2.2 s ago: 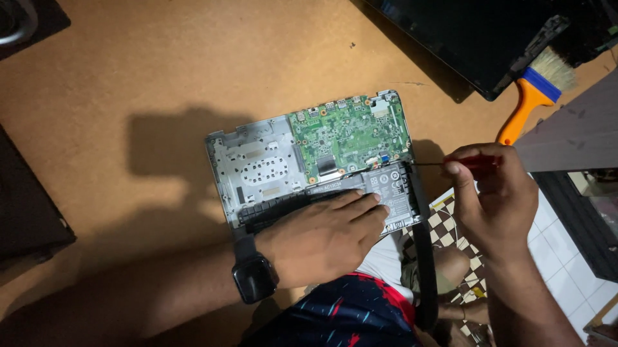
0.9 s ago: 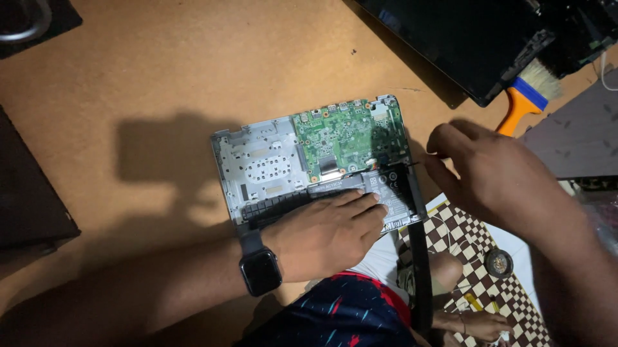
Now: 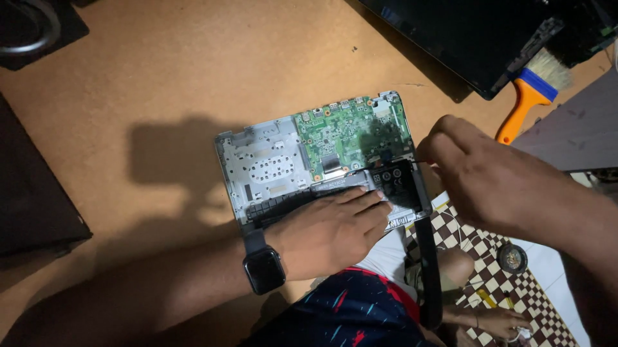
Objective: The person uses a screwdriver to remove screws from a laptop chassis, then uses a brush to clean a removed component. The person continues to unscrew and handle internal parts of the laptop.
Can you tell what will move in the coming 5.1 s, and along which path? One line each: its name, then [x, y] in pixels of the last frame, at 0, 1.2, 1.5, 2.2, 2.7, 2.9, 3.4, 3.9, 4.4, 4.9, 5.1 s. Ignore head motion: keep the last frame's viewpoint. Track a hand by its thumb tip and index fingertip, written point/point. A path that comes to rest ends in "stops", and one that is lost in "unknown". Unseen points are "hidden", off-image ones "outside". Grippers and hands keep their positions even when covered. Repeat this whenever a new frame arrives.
small red-handled screwdriver: [427, 162] [426, 159] [422, 161] [434, 160] [432, 159] [431, 159] [430, 158] [424, 155] [461, 152] [437, 134] [438, 136]
left hand: [370, 239]/[382, 217] [373, 240]/[381, 221] [371, 239]/[382, 218] [369, 241]/[384, 219] [356, 271]/[366, 230] [351, 274]/[358, 238] [355, 272]/[363, 240] [355, 270]/[363, 240] [317, 195]/[309, 193] [223, 142]/[205, 125] [215, 138]/[205, 133]
right hand: [445, 171]/[431, 158] [448, 157]/[443, 140] [441, 178]/[433, 154] [434, 177]/[438, 157] [462, 182]/[438, 153] [437, 168]/[440, 154] [440, 155]/[454, 141] [441, 158]/[441, 144] [464, 166]/[471, 161] [449, 165]/[450, 151] [434, 197]/[442, 176]

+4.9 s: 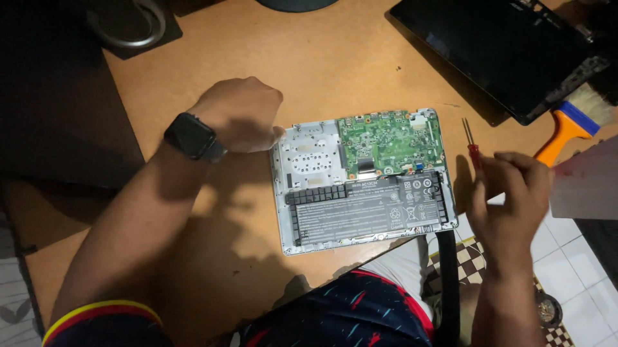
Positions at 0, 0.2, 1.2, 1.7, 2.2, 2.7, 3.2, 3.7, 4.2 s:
open laptop chassis with green motherboard and battery: [361, 180] [361, 180] [364, 172] [356, 117] [407, 36] [414, 54] [366, 96] [334, 163] [338, 168]
left hand: [273, 135]/[259, 121] [266, 131]/[258, 126] [262, 124]/[271, 119] [249, 92]/[263, 76] [247, 67]/[251, 42] [247, 78]/[281, 54] [243, 84]/[220, 21] [237, 127]/[225, 121] [249, 124]/[239, 120]
right hand: [482, 177]/[484, 163] [465, 206]/[474, 185] [461, 198]/[442, 202] [452, 139]/[440, 132] [489, 54]/[486, 35] [472, 60]/[479, 26] [478, 131]/[486, 108] [422, 181]/[430, 162] [428, 188]/[428, 163]

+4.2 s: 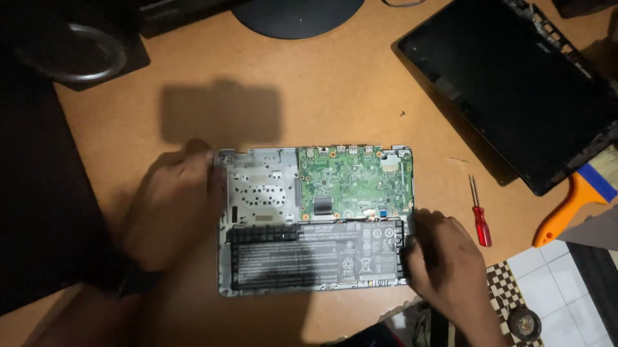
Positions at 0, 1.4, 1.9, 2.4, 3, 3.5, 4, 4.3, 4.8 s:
open laptop chassis with green motherboard and battery: [315, 219] [311, 205] [317, 198] [326, 193] [328, 188] [321, 189] [322, 196] stops
left hand: [219, 171]/[209, 166] [200, 203]/[197, 167] [213, 203]/[204, 170] [237, 210]/[219, 180] [236, 205]/[221, 170] [226, 207]/[214, 167] [223, 223]/[218, 182] [268, 232]/[267, 196] [308, 194]/[309, 147]

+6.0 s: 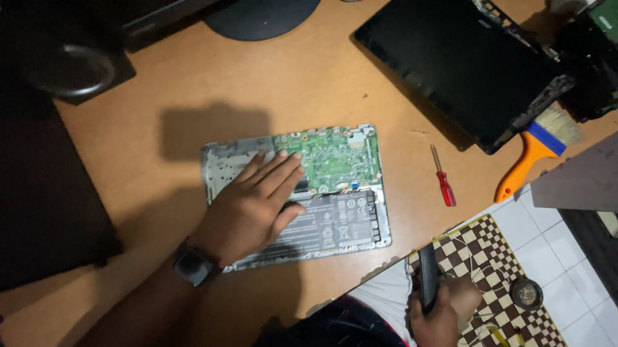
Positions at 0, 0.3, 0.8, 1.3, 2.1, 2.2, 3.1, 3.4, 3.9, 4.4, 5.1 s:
left hand: [301, 209]/[299, 169] [301, 207]/[300, 171] [336, 230]/[335, 175] [341, 223]/[336, 173] [309, 189]/[309, 147] [307, 177]/[306, 141] [302, 163]/[306, 132] [307, 171]/[306, 132] [280, 177]/[289, 142] [280, 185]/[284, 139] [274, 192]/[270, 145]
right hand: [416, 301]/[436, 282] [418, 312]/[432, 291] [422, 300]/[433, 281] [413, 294]/[423, 278] [399, 243]/[408, 213] [386, 239]/[390, 208] [379, 236]/[385, 211] [380, 236]/[385, 210] [382, 235]/[387, 212] [382, 230]/[387, 208] [376, 226]/[380, 207]

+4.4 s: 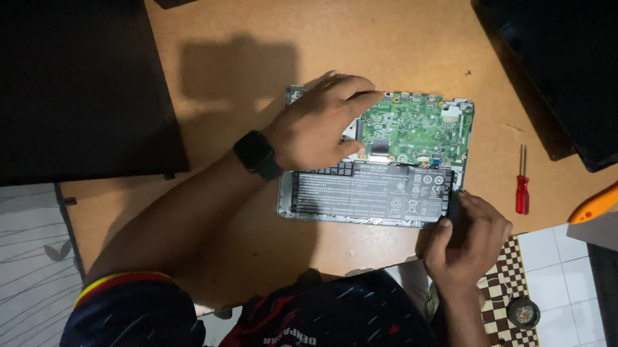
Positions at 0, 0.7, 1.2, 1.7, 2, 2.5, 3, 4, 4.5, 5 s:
laptop screen with silver Acer lid: [560, 67] [560, 67] [560, 67] [560, 67] [560, 67] [587, 38] [608, 27] outside [396, 26] [369, 25]
left hand: [355, 143]/[380, 95] [348, 148]/[363, 96] [354, 136]/[366, 94] [373, 129]/[402, 35] [356, 154]/[409, 97] [348, 160]/[382, 104] [341, 104]/[347, 79] [439, 108]/outside [278, 59]/[323, 57] [289, 60]/[292, 37]
right hand: [445, 219]/[460, 199] [442, 213]/[453, 195] [448, 220]/[463, 198] [607, 198]/outside outside outside outside [540, 5]/outside [318, 48]/[328, 55] [341, 138]/[348, 107]

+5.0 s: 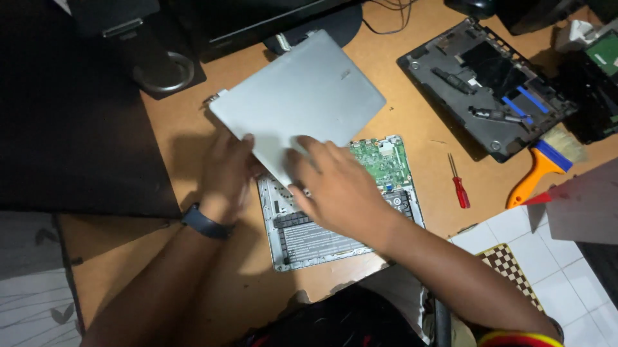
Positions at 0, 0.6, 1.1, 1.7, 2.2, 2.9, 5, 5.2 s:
open laptop chassis with green motherboard and battery: [340, 204] [340, 204] [330, 197] [330, 191] [344, 195] stops
laptop screen with silver Acer lid: [297, 104] [293, 91] [295, 93] [301, 83] [312, 85] stops
wired laptop speaker module: [495, 115] [495, 115] [495, 115] [495, 115] [495, 115] [486, 111] [528, 100] [452, 143]
left hand: [244, 137]/[244, 121] [234, 110]/[229, 98] [227, 111]/[215, 67] [239, 85]/[223, 62] [276, 171]/[276, 116] [297, 189]/[302, 160] [362, 167]/[373, 143] [391, 173]/[402, 109]
right hand: [292, 186]/[292, 162] [372, 190]/[375, 173] [396, 188]/[399, 167] [399, 197]/[403, 174] [511, 175]/[523, 158] [511, 119]/[509, 106] [559, 113]/[547, 108] [507, 141]/[493, 148]

